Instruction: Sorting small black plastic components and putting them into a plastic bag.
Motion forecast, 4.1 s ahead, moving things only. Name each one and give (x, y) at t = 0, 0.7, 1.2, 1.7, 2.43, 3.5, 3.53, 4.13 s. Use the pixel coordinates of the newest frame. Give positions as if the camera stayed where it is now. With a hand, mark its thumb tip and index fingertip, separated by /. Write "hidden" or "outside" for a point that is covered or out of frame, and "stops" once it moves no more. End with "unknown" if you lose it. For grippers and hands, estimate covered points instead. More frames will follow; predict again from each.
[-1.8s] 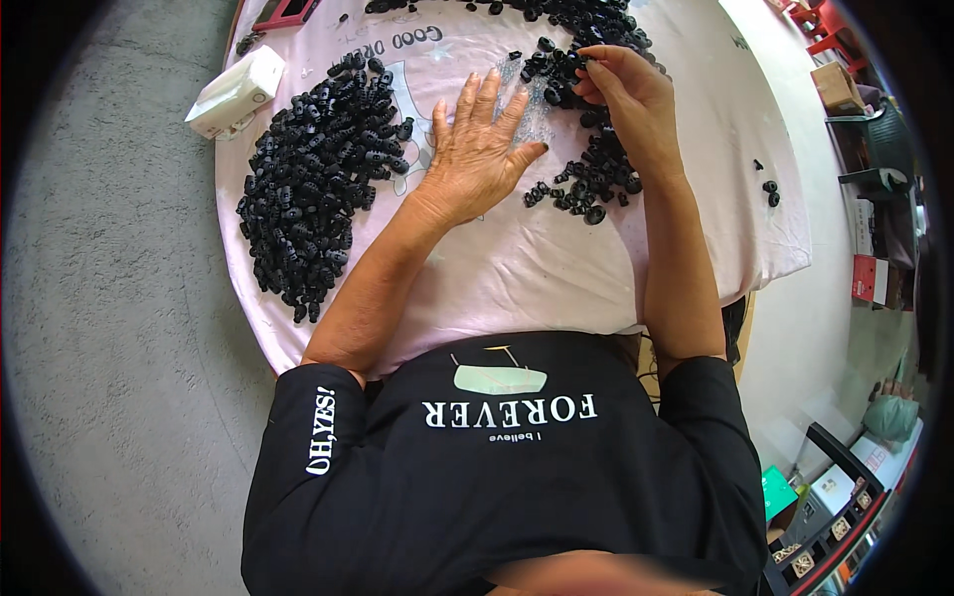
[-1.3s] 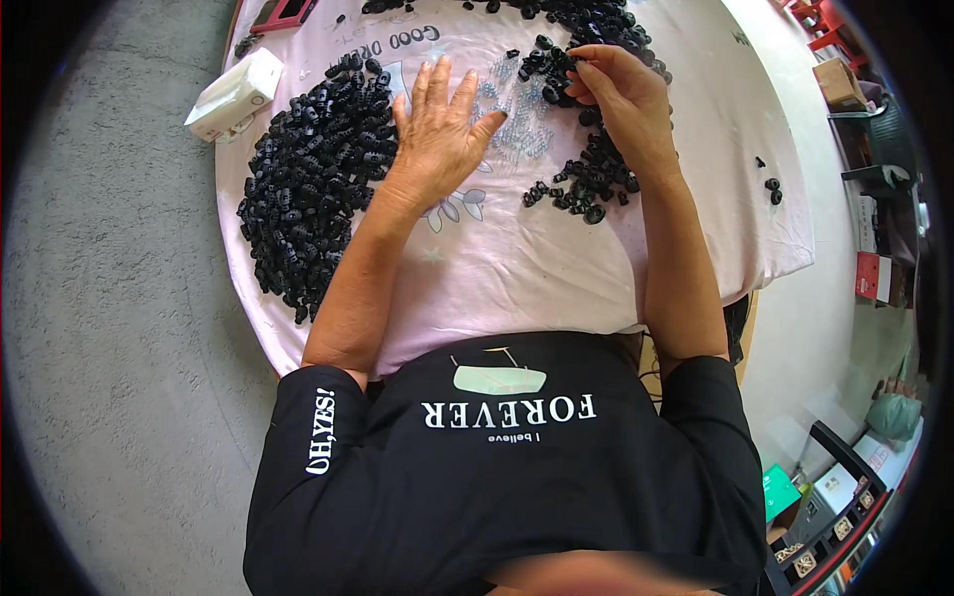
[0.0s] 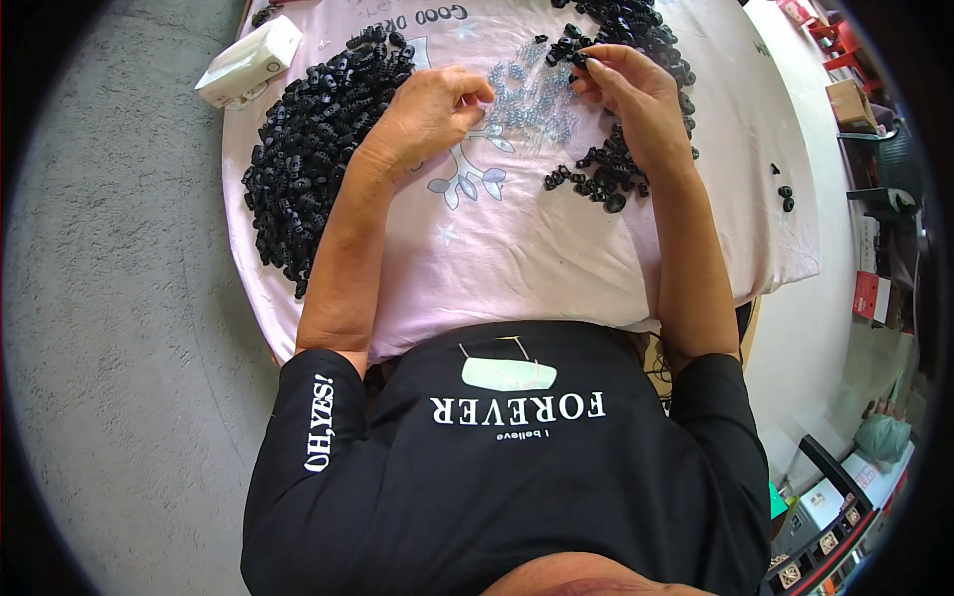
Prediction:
small black plastic component: (580, 60) (558, 72) (542, 82) (537, 87) (575, 60) (548, 79) stops
left hand: (474, 105)/(485, 96) (493, 92)/(489, 90) (523, 87)/(523, 81) (522, 86)/(522, 83) (542, 161)/(535, 154) (528, 83)/(534, 68) (529, 85)/(535, 70) (530, 87)/(532, 81)
right hand: (590, 61)/(578, 53) (568, 73)/(550, 61) (554, 84)/(535, 73) (550, 87)/(532, 75) (585, 64)/(573, 55) (562, 78)/(543, 68) (561, 79)/(542, 69) (556, 84)/(540, 77)

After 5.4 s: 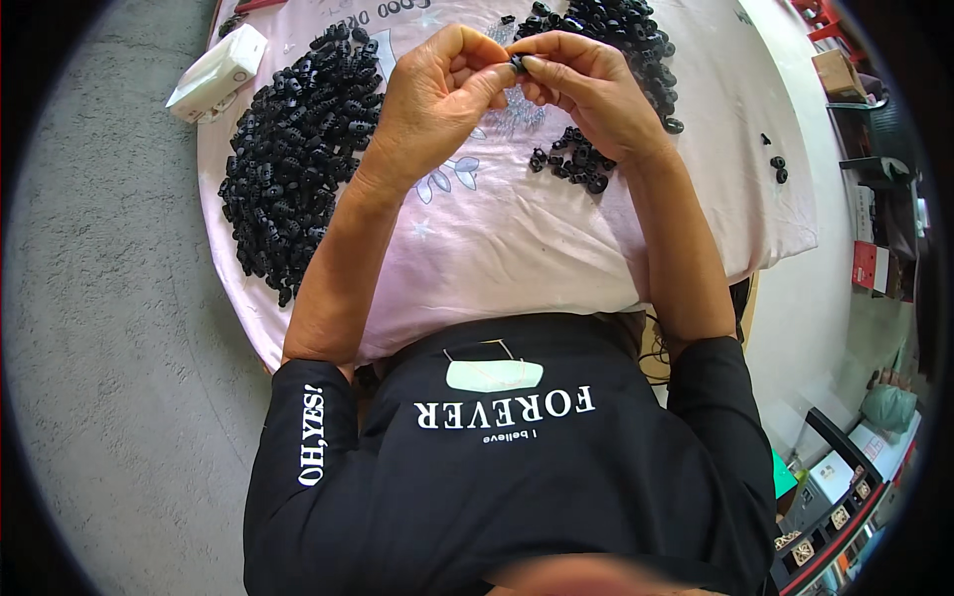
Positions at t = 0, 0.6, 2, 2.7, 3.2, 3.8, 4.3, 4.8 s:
small black plastic component: (517, 63) (519, 78) (548, 43) (504, 85) (525, 67) (586, 24) (614, 18) (602, 17)
left hand: (513, 72)/(506, 67) (535, 109)/(525, 64) (534, 163)/(536, 154) (508, 89)/(498, 77) (495, 119)/(500, 112) (549, 130)/(557, 122) (576, 82)/(585, 72) (577, 85)/(578, 70)
right hand: (534, 60)/(510, 50) (527, 69)/(507, 47) (560, 42)/(546, 38) (514, 80)/(507, 80) (533, 65)/(520, 59) (596, 26)/(588, 26) (624, 19)/(617, 19) (611, 20)/(604, 18)

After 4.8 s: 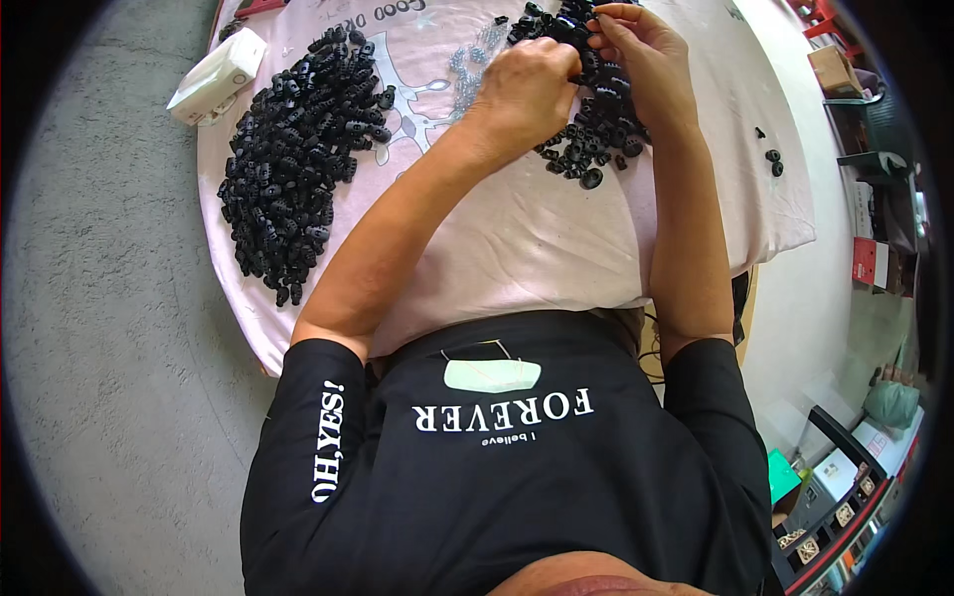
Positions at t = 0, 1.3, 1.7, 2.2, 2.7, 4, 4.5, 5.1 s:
small black plastic component: (592, 15) (521, 53) (523, 53) (509, 67) (512, 70) (514, 62) stops
left hand: (569, 83)/(570, 68) (493, 84)/(493, 80) (488, 118)/(492, 109) (488, 63)/(488, 68) (484, 58)/(488, 61) (498, 61)/(509, 47) (482, 59)/(490, 53) (483, 49)/(496, 46)
right hand: (601, 18)/(594, 16) (529, 50)/(519, 43) (530, 51)/(518, 44) (522, 64)/(504, 55) (526, 60)/(504, 56) (530, 57)/(514, 49) stops

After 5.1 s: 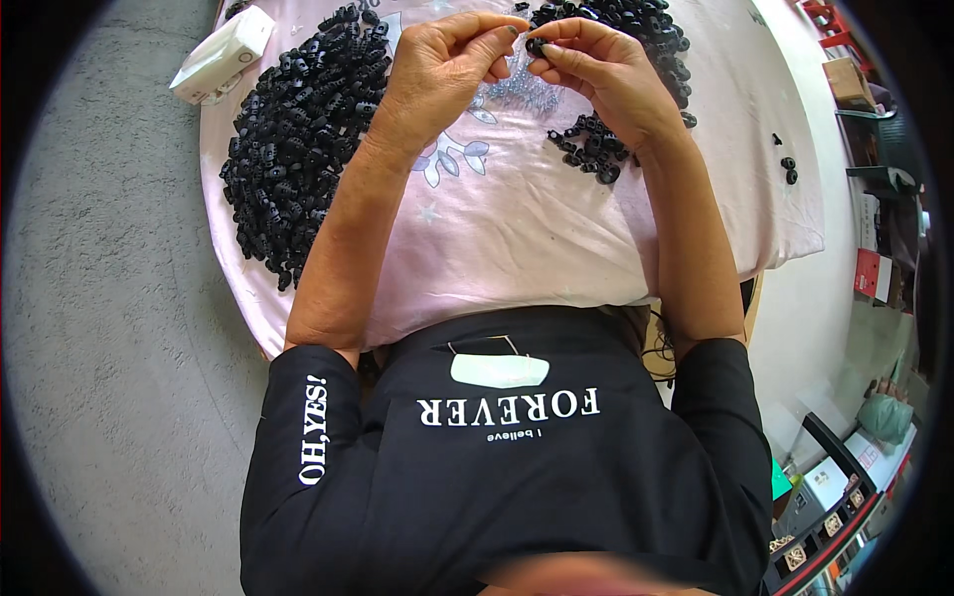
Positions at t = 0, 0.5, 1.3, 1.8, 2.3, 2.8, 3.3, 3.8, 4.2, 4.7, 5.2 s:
small black plastic component: (535, 48) (535, 49) (530, 59) (537, 49) (542, 56) (541, 63) (371, 32) hidden hidden hidden hidden
small black plastic component: hidden hidden hidden hidden hidden hidden hidden hidden (584, 39) (588, 21) (540, 50)
left hand: (506, 34)/(518, 32) (500, 41)/(514, 34) (507, 55)/(511, 54) (517, 53)/(521, 51) (544, 62)/(541, 47) (554, 89)/(548, 56) (383, 38)/(361, 32) (386, 25)/(378, 20) (468, 94)/(467, 89) (467, 93)/(461, 81) (458, 85)/(449, 78)
right hand: (552, 46)/(535, 33) (551, 47)/(534, 34) (540, 57)/(526, 49) (548, 47)/(531, 35) (555, 43)/(537, 32) (546, 51)/(533, 34) (632, 29)/(632, 24) (589, 47)/(597, 33) (591, 40)/(586, 31) (618, 23)/(602, 20) (550, 46)/(538, 43)

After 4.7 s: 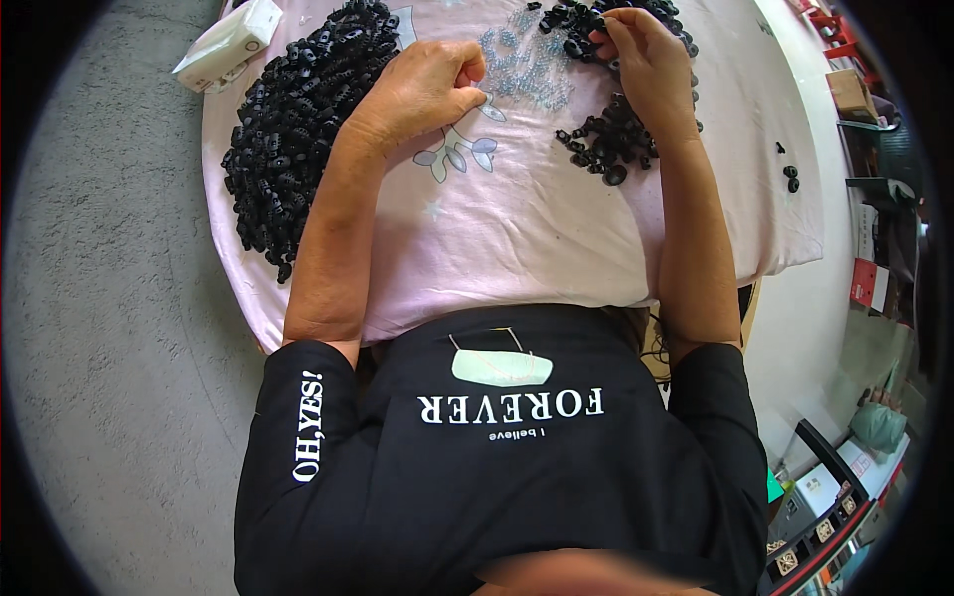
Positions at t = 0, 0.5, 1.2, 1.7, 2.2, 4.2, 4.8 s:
small black plastic component: (599, 22) (549, 49) (537, 56) (549, 48) (549, 43) (585, 25) (576, 30)
left hand: (474, 89)/(469, 77) (465, 81)/(457, 74) (511, 53)/(509, 57) (528, 64)/(531, 63) (532, 63)/(539, 61) (561, 139)/(562, 133) (546, 147)/(540, 135)
right hand: (629, 26)/(614, 22) (559, 46)/(547, 43) (547, 54)/(525, 44) (553, 50)/(534, 35) (550, 47)/(540, 27) (598, 25)/(585, 20) (592, 30)/(577, 23)

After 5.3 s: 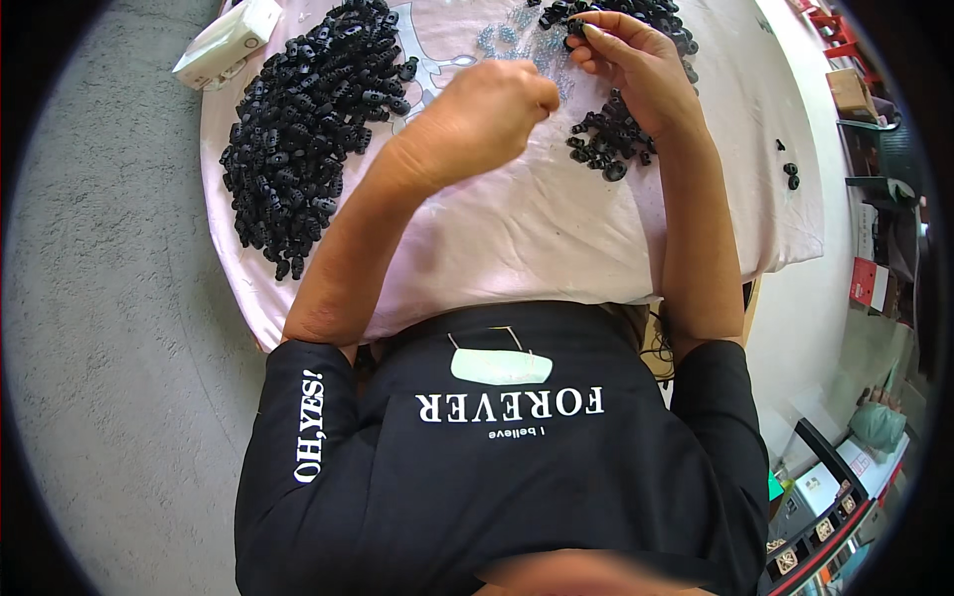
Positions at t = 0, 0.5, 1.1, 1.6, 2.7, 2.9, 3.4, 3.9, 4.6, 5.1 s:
small black plastic component: (575, 28) (546, 45) (541, 48) (540, 47) (549, 62) hidden hidden hidden hidden hidden
small black plastic component: hidden hidden hidden hidden hidden hidden hidden hidden (585, 40) (553, 44)
left hand: (543, 107)/(547, 97) (518, 37)/(529, 35) (520, 48)/(525, 50) (520, 47)/(524, 51) (561, 84)/(553, 58) (503, 45)/(494, 30) (363, 36)/(351, 26) (462, 39)/(453, 36) (480, 76)/(481, 72) (468, 77)/(475, 76)
right hand: (591, 28)/(574, 20) (563, 42)/(544, 35) (552, 46)/(537, 41) (550, 45)/(533, 36) (554, 60)/(533, 29) (562, 37)/(547, 22) (635, 35)/(644, 35) (615, 57)/(628, 54) (602, 23)/(589, 18) (568, 44)/(557, 32)

